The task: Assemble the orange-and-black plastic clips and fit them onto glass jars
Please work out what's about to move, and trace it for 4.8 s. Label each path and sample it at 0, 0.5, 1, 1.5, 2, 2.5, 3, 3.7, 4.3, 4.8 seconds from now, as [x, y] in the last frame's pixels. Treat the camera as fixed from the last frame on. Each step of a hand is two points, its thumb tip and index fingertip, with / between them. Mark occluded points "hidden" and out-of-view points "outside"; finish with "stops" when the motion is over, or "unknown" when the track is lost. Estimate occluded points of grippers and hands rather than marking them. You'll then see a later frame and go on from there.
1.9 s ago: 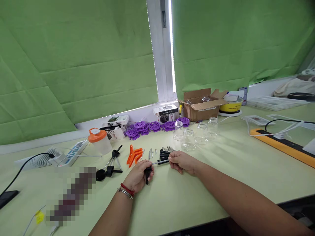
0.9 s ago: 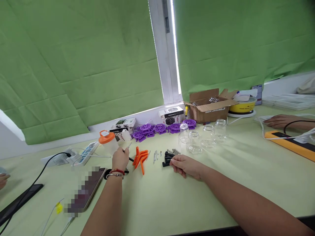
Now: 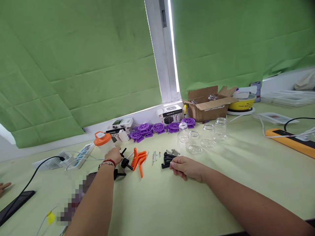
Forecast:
black round knob with handle and metal rod: [121, 154] [115, 143] [131, 157] [136, 159] [138, 158] [137, 155] [147, 170] [150, 173] stops
left hand: [121, 157]/[121, 151] [117, 148]/[115, 139] [138, 153]/[135, 153] [139, 152]/[140, 154] [140, 155]/[140, 155] [135, 152]/[140, 155] [149, 159]/[149, 169] [155, 164]/[153, 172] stops
right hand: [170, 164]/[173, 170] [169, 164]/[173, 170] [168, 160]/[168, 161] [163, 153]/[160, 155] [163, 151]/[160, 152] [161, 148]/[159, 151] [171, 162]/[175, 164] [174, 166]/[175, 164] [173, 165]/[175, 165] [173, 164]/[176, 167]

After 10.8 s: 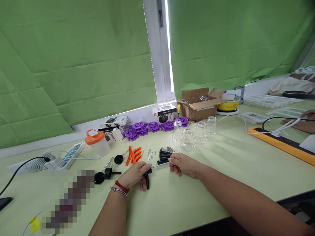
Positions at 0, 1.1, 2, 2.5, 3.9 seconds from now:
black round knob with handle and metal rod: [147, 171] [147, 170] [112, 165] [114, 162] [115, 163]
left hand: [153, 164]/[150, 170] [156, 171]/[150, 171] [118, 159]/[112, 167] [118, 159]/[113, 166] [151, 166]/[154, 163]
right hand: [168, 159]/[172, 168] [167, 156]/[172, 165] [167, 154]/[171, 165] [167, 155]/[171, 165] [169, 161]/[165, 162]

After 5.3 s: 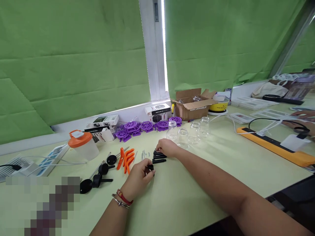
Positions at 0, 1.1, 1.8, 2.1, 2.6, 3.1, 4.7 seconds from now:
black plastic clip lever: [151, 167] [151, 166] [151, 166] [150, 166] [151, 165] [151, 165] [138, 182]
left hand: [154, 171]/[153, 170] [156, 171]/[155, 168] [156, 170]/[154, 168] [156, 170]/[153, 168] [155, 170]/[154, 167] [155, 170]/[155, 167] [138, 175]/[136, 172]
right hand: [160, 150]/[157, 151] [157, 155]/[154, 157] [159, 148]/[154, 149] [167, 147]/[166, 148] [166, 151]/[167, 152] [151, 159]/[146, 154] [160, 164]/[160, 162]

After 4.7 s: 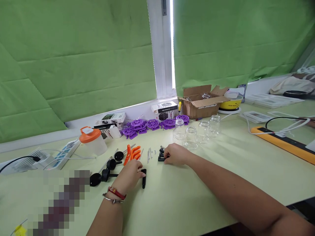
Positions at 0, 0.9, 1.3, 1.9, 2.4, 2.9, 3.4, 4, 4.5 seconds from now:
black plastic clip lever: [162, 159] [159, 167] [159, 167] [159, 166] [159, 167] [159, 166] [159, 167] [159, 171] [153, 176]
left hand: [145, 172]/[143, 169] [162, 168]/[162, 168] [162, 168]/[163, 167] [163, 168]/[162, 169] [162, 168]/[162, 168] [163, 168]/[162, 169] [162, 168]/[162, 168] [162, 166]/[161, 169] [145, 171]/[148, 167]
right hand: [166, 163]/[166, 161] [168, 149]/[165, 149] [169, 152]/[166, 153] [160, 158]/[157, 159] [166, 144]/[161, 144] [167, 146]/[165, 146] [158, 156]/[152, 151] [158, 168]/[159, 166] [151, 169]/[153, 167]

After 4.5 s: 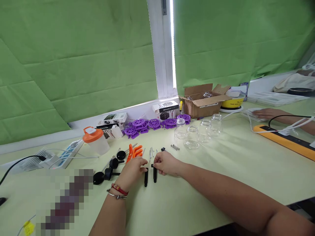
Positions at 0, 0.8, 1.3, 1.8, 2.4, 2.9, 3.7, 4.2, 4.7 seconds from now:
black plastic clip lever: [155, 174] [152, 175] [153, 182] stops
black plastic clip lever: hidden [167, 156] [158, 155] [160, 163] stops
left hand: [146, 169]/[150, 166] [150, 162]/[152, 161] [153, 160]/[153, 152] [160, 162]/[161, 166] [160, 163]/[161, 166] stops
right hand: [153, 167]/[155, 165] [169, 153]/[170, 152] [164, 160]/[164, 160] [169, 147]/[166, 148] [168, 149]/[166, 151] [163, 158]/[160, 160] [175, 139]/[171, 139] [172, 147]/[172, 149] [168, 141]/[166, 140]

